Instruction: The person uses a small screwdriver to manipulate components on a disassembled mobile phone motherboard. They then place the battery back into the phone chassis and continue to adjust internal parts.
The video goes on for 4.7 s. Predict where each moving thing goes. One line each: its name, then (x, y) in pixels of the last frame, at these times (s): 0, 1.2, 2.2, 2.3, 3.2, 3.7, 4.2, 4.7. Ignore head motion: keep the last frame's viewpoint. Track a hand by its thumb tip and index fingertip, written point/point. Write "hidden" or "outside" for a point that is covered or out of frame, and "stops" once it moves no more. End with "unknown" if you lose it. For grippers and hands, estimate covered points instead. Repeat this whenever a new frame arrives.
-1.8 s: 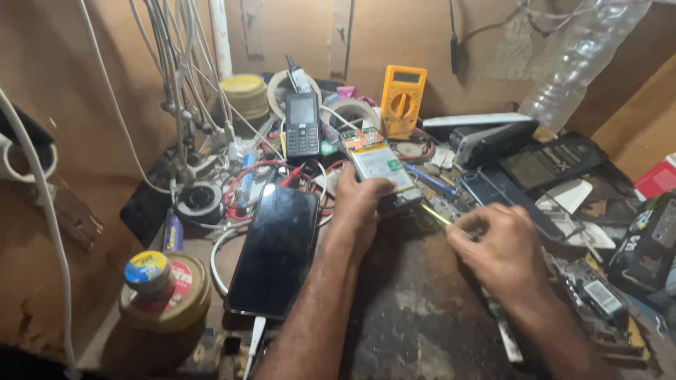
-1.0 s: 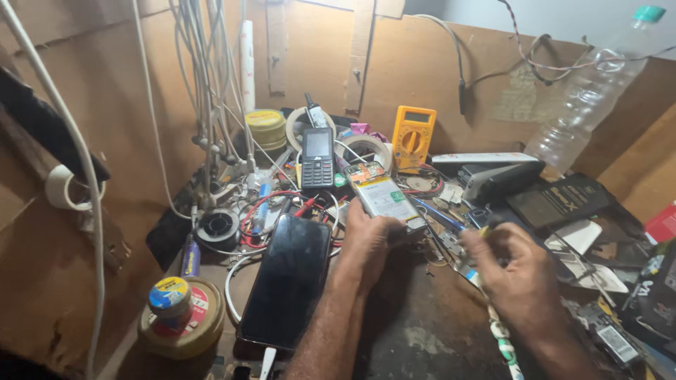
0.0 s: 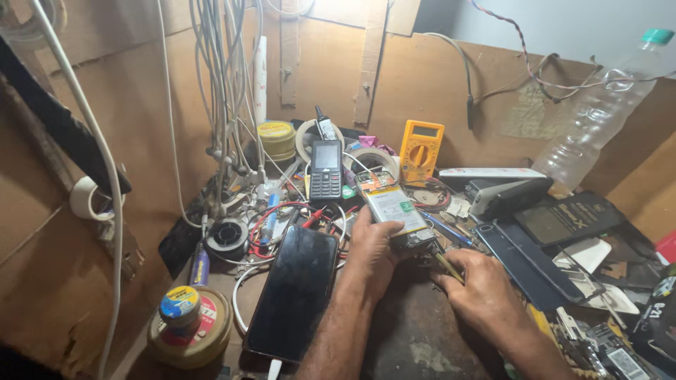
opened smartphone with exposed battery: (395, 209) (414, 209) (394, 205) (394, 205) (408, 212) stops
small yellow screwdriver: (449, 267) (476, 247) (449, 263) (450, 263) (460, 242) (456, 244) (459, 245) (464, 244)
left hand: (399, 225)/(397, 197) (421, 250)/(413, 206) (406, 238)/(407, 212) (406, 237)/(409, 210) (420, 247)/(423, 218) stops
right hand: (435, 276)/(441, 262) (449, 245)/(447, 250) (431, 272)/(446, 272) (432, 271)/(445, 272) (439, 245)/(443, 246) (437, 248)/(440, 245) (437, 247)/(442, 249) (441, 244)/(442, 245)

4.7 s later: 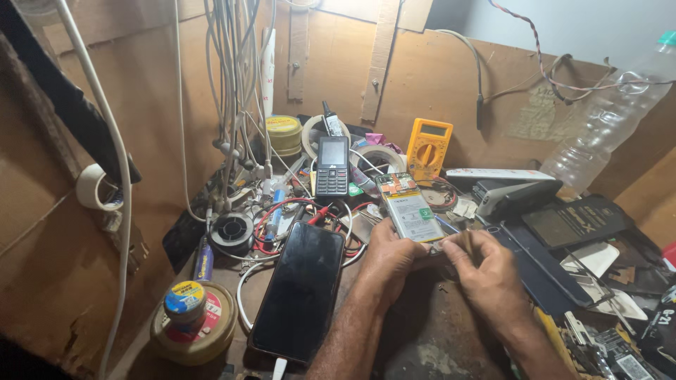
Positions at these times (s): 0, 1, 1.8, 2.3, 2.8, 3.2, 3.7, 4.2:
small yellow screwdriver: (469, 245) (467, 248) (488, 230) (475, 228) stops
left hand: (423, 247)/(428, 218) (424, 250)/(426, 219) (417, 242)/(409, 214) stops
right hand: (445, 245)/(446, 246) (445, 245)/(446, 247) (473, 228)/(492, 209) (464, 229)/(507, 191) (461, 233)/(499, 195) stops

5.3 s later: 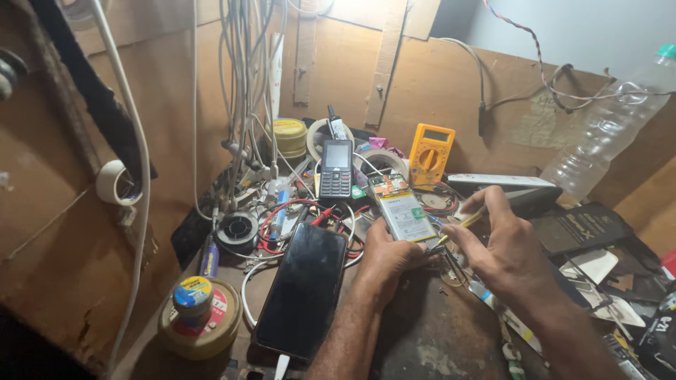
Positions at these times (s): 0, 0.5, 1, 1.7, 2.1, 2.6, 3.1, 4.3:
left hand: (419, 248)/(414, 216) (418, 250)/(415, 218) (417, 247)/(413, 217) (381, 208)/(415, 208) (384, 207)/(414, 208) (401, 218)/(419, 216) (417, 250)/(415, 223) (418, 250)/(414, 221)
right hand: (444, 224)/(469, 211) (445, 226)/(465, 211) (444, 223)/(456, 198) (444, 226)/(461, 205) (443, 228)/(451, 200) (443, 226)/(456, 203) (441, 228)/(454, 206) (441, 228)/(460, 213)

